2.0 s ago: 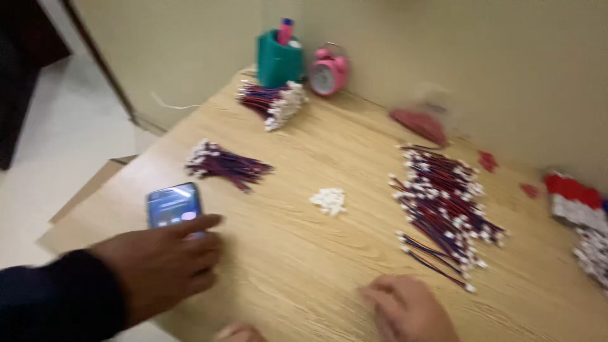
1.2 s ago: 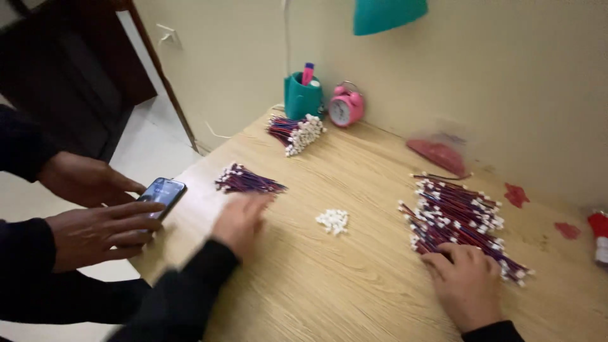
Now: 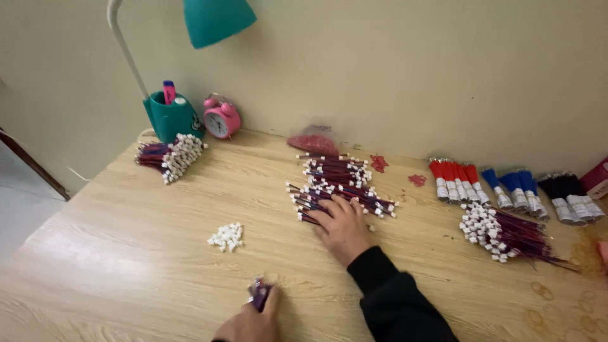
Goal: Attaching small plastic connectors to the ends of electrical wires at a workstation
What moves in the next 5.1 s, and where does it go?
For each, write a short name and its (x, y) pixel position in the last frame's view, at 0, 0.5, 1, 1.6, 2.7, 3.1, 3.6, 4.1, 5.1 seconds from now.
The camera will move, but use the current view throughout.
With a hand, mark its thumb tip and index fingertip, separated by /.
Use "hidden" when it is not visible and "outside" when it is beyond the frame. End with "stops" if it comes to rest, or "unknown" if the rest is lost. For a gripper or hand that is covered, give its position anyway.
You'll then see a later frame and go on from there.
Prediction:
bundle of red and blue wires with white connectors on one end: (257, 302) (287, 294) (294, 300) (291, 307) (283, 308) stops
few loose red and blue wires with white connectors on both ends: (328, 218) (324, 191) stops
red and blue wire pair with white connector: hidden hidden hidden (294, 289) (319, 254) (316, 238) (290, 227) (291, 225) (305, 232)
left hand: (274, 319)/(275, 282) (260, 296)/(285, 262) (297, 313)/(299, 279) (282, 306)/(291, 299) (315, 253)/(316, 257) (288, 238)/(288, 244) (289, 231)/(290, 230) (283, 227)/(282, 230) (229, 220)/(227, 219)
right hand: (313, 226)/(309, 215) (333, 330)/(335, 302) (318, 317)/(322, 291) (301, 289)/(298, 282) (323, 262)/(318, 259) (339, 247)/(337, 237) (292, 227)/(295, 234) (294, 224)/(294, 230) (301, 228)/(302, 234)

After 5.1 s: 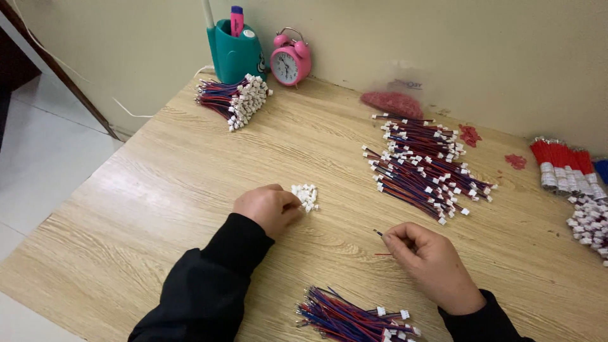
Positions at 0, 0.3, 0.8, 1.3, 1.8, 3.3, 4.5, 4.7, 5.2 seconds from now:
left hand: (300, 211)/(295, 208) (304, 208)/(294, 214) (320, 211)/(329, 206) (371, 229)/(374, 231) (372, 237)/(373, 237) (371, 238)/(371, 237) (372, 236)/(371, 236) (370, 235)/(370, 238) (364, 232)/(369, 228)
right hand: (386, 239)/(384, 245) (386, 239)/(384, 244) (388, 240)/(386, 246) (396, 242)/(396, 249) (392, 244)/(390, 248) stops

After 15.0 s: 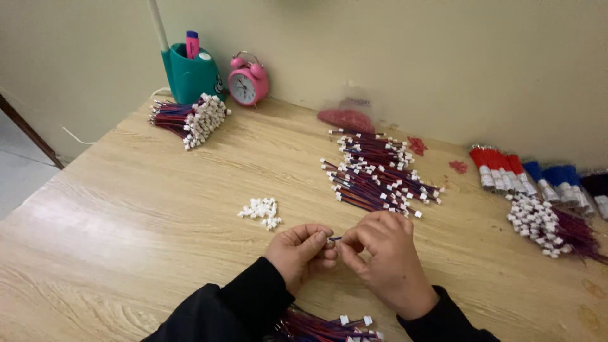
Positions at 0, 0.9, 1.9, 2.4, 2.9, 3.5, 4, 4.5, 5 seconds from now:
bundle of red and blue wires with white connectors on one end: (323, 329) (323, 329) (323, 329) outside (313, 337) stops
red and blue wire pair with white connector: (337, 238) (337, 241) (369, 226) stops
small white plastic connector: (328, 238) (328, 242) (346, 205) stops
red and blue wire pair with white connector: hidden hidden hidden (346, 322) (383, 281) (364, 272) (327, 259) (330, 248) (326, 241)
left hand: (325, 237)/(330, 236) (325, 238)/(328, 236) (326, 311)/(329, 279) outside/(329, 335) outside/(351, 291) (323, 264)/(322, 269) (324, 255)/(321, 260) (319, 245)/(318, 246) (314, 240)/(313, 246)
right hand: (339, 248)/(347, 251) (338, 249)/(346, 250) (365, 288)/(364, 287) (361, 326)/(360, 318) (424, 295)/(423, 302) (406, 275)/(411, 288) (330, 262)/(334, 260) (337, 251)/(342, 260) (335, 247)/(336, 254)

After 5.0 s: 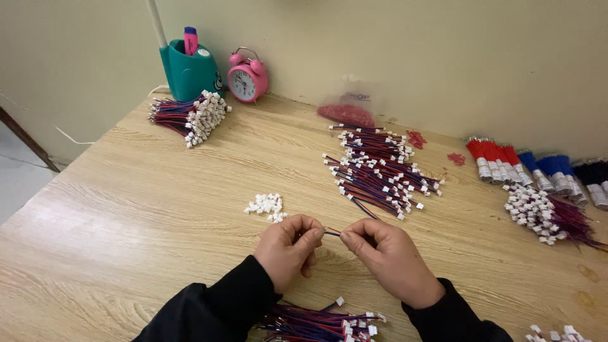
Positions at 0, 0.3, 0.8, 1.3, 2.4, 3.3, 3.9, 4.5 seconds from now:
red and blue wire pair with white connector: (333, 232) (334, 239) (341, 247) (339, 253) (342, 243) stops
left hand: (321, 231)/(320, 236) (323, 237)/(324, 237) (293, 212)/(290, 205) (281, 225)/(276, 219) (322, 234)/(326, 232) (324, 236)/(324, 241) (319, 234)/(323, 232) (321, 237)/(326, 234)
right hand: (343, 237)/(343, 244) (339, 242)/(337, 241) (341, 245)/(340, 250) (338, 252)/(338, 258) (346, 243)/(345, 251) (341, 240)/(341, 245) (342, 243)/(343, 251) (342, 245)/(345, 253)

